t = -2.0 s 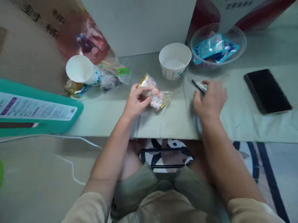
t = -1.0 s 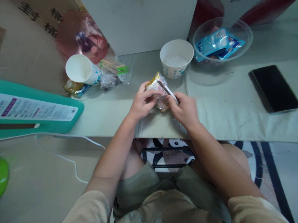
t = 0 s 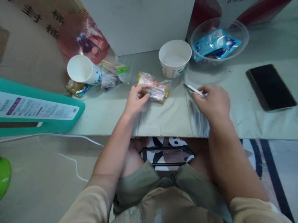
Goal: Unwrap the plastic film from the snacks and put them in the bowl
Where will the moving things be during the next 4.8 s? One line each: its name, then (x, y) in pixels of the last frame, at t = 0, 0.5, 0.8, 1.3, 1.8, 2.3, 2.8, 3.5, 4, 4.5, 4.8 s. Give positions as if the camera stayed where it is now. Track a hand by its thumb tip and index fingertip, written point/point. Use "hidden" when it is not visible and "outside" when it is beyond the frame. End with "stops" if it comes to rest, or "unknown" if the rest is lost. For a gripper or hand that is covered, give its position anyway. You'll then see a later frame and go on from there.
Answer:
white utility knife: (198, 93) (213, 95) stops
bunch of yellow snack bars: (153, 87) (168, 96) (165, 95) (160, 97) (160, 98) (160, 101) (162, 103) (167, 103) (172, 103) (177, 103) (210, 88)
clear plastic film: (155, 87) (169, 96) (159, 93) (159, 97) (161, 99) (159, 102) (162, 106) (144, 86) (138, 101) (116, 92) (151, 86)
left hand: (151, 94)/(149, 86) (155, 92)/(154, 93) (138, 88)/(134, 87) (144, 92)/(143, 89) (141, 94)/(141, 86) (140, 98)/(145, 91) (155, 103)/(145, 116) (137, 96)/(136, 104) (115, 77)/(120, 95) (88, 66)/(105, 89) (126, 83)/(127, 86)
right hand: (193, 93)/(194, 93) (184, 100)/(178, 80) (189, 96)/(182, 98) (167, 111)/(165, 98) (174, 118)/(172, 121) (174, 118)/(163, 102) (162, 132)/(157, 135) unknown

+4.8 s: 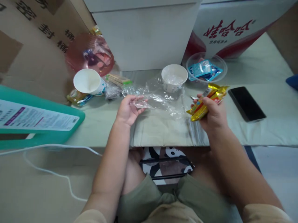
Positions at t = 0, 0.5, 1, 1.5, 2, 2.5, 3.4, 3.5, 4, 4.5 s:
bunch of yellow snack bars: (207, 102) (202, 65) (196, 67) (197, 64) (205, 67) stops
clear plastic film: (157, 99) (158, 99) (157, 100) (158, 102) (155, 106) (158, 113) (169, 114) (169, 115) (162, 117) (161, 124)
left hand: (136, 96)/(136, 98) (137, 95)/(135, 99) (137, 96)/(135, 101) (138, 96)/(135, 100) (135, 104)/(136, 104) (141, 113)/(140, 111) (157, 134)/(158, 126) (156, 126)/(153, 125) (142, 111)/(137, 115) (140, 130)/(126, 131)
right hand: (201, 96)/(203, 94) (196, 68)/(205, 55) (190, 73)/(194, 61) (195, 68)/(190, 66) (178, 122)/(169, 114) (174, 115)/(182, 99) (194, 108)/(194, 97) (196, 107)/(197, 96) (182, 133)/(181, 120) (185, 116)/(183, 118)

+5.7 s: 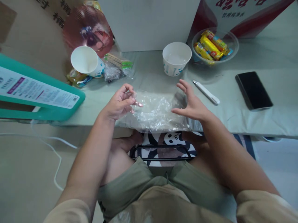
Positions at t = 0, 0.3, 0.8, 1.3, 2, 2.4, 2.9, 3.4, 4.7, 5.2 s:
clear plastic film: (156, 111) (160, 129) (159, 118) (155, 111) (171, 103) (168, 104) (170, 93) (168, 98) hidden hidden
white paper bowl with blue pattern: (176, 58) (176, 58) (176, 58) (176, 58) (176, 58) (176, 58) (176, 58) (176, 58) (176, 58) (173, 41)
left hand: (137, 102)/(130, 93) (146, 112)/(137, 103) (139, 99)/(133, 96) (141, 85)/(136, 76) (164, 97)/(162, 100) (154, 94)/(160, 98) (164, 96)/(161, 96) (158, 92)/(154, 97) (180, 59)/(181, 59) (173, 59)/(172, 49)
right hand: (171, 112)/(177, 79) (166, 134)/(156, 119) (182, 113)/(182, 103) (161, 117)/(164, 116) (180, 103)/(180, 106) (189, 93)/(191, 86) (179, 92)/(182, 83) (186, 93)/(181, 101) (177, 87)/(173, 92) (173, 89)/(171, 93)

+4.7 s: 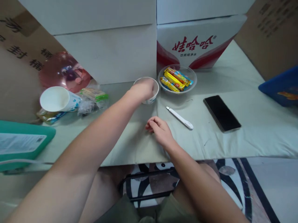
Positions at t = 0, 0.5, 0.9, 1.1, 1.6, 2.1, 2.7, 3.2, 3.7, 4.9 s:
clear plastic film: hidden hidden hidden (142, 89) (143, 105) (140, 103) (135, 100) stops
white paper bowl with blue pattern: (148, 90) (142, 80) (143, 85) (146, 86) (144, 102) (145, 102) (137, 101) stops
bunch of green-ended biscuit packets: (95, 95) (95, 95) (95, 95) (95, 95) (95, 95) (95, 95) (97, 94) (89, 96) (76, 101) (125, 129)
clear plastic film: (98, 97) (98, 97) (98, 97) (98, 97) (98, 97) (98, 97) (100, 98) (96, 96) (88, 94) (126, 129)
left hand: (150, 93)/(152, 92) (143, 94)/(142, 86) (138, 95)/(135, 81) (136, 90)/(135, 88) (135, 106)/(139, 101) (144, 100)/(145, 95) (100, 98)/(100, 92) unknown
right hand: (148, 121)/(147, 125) (145, 122)/(145, 126) (136, 119)/(135, 123) (144, 112)/(144, 111) (150, 109)/(147, 102) (150, 107)/(147, 100) (148, 108)/(152, 97) (150, 110)/(153, 100) (153, 108)/(155, 101) (125, 137)/(127, 127)

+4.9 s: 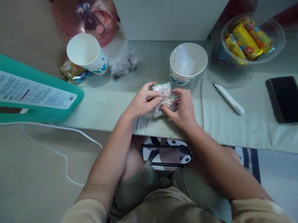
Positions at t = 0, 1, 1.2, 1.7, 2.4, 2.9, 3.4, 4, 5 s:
white utility knife: (229, 98) (222, 96) (206, 102) (176, 99) (172, 102) (202, 99) (218, 99) stops
bunch of green-ended biscuit packets: (162, 99) (155, 88) (163, 91) (168, 94) (157, 82) (167, 102) (164, 104) (169, 100) (170, 104)
clear plastic film: (163, 99) (155, 89) (163, 92) (168, 94) (158, 83) (169, 103) (165, 104) (176, 100) (170, 119)
left hand: (160, 100)/(164, 98) (155, 84)/(147, 74) (164, 88)/(155, 78) (171, 98)/(165, 83) (153, 79)/(143, 74) (155, 90)/(146, 82) (146, 89)/(142, 87) (151, 100)/(150, 95) (154, 112)/(154, 98)
right hand: (162, 107)/(167, 96) (216, 94)/(217, 93) (208, 96)/(198, 96) (175, 97)/(175, 113) (172, 105)/(176, 114) (199, 100)/(200, 99) (188, 114)/(176, 107) (199, 102)/(205, 81) (191, 112)/(185, 107)

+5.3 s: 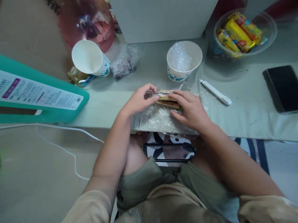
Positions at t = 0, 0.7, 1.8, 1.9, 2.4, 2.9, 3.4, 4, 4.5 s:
bunch of green-ended biscuit packets: (168, 99) (171, 98) (184, 86) (201, 78) (262, 6) (251, 11) (260, 18) stops
clear plastic film: (170, 113) (167, 110) (170, 107) (171, 105) (178, 101) (178, 99) (168, 104) (169, 107) (166, 105)
left hand: (160, 99)/(156, 94) (152, 89)/(147, 93) (147, 85)/(147, 88) (148, 84)/(148, 88) (157, 80)/(154, 84) (157, 80)/(154, 84) (143, 83)/(145, 89) (166, 124)/(164, 114) (141, 92)/(144, 93)
right hand: (172, 110)/(166, 97) (175, 102)/(172, 94) (184, 96)/(182, 89) (204, 85)/(200, 81) (260, 12)/(287, 18) (240, 18)/(252, 26) (158, 134)/(154, 115) (175, 121)/(175, 125) (174, 147)/(179, 113)

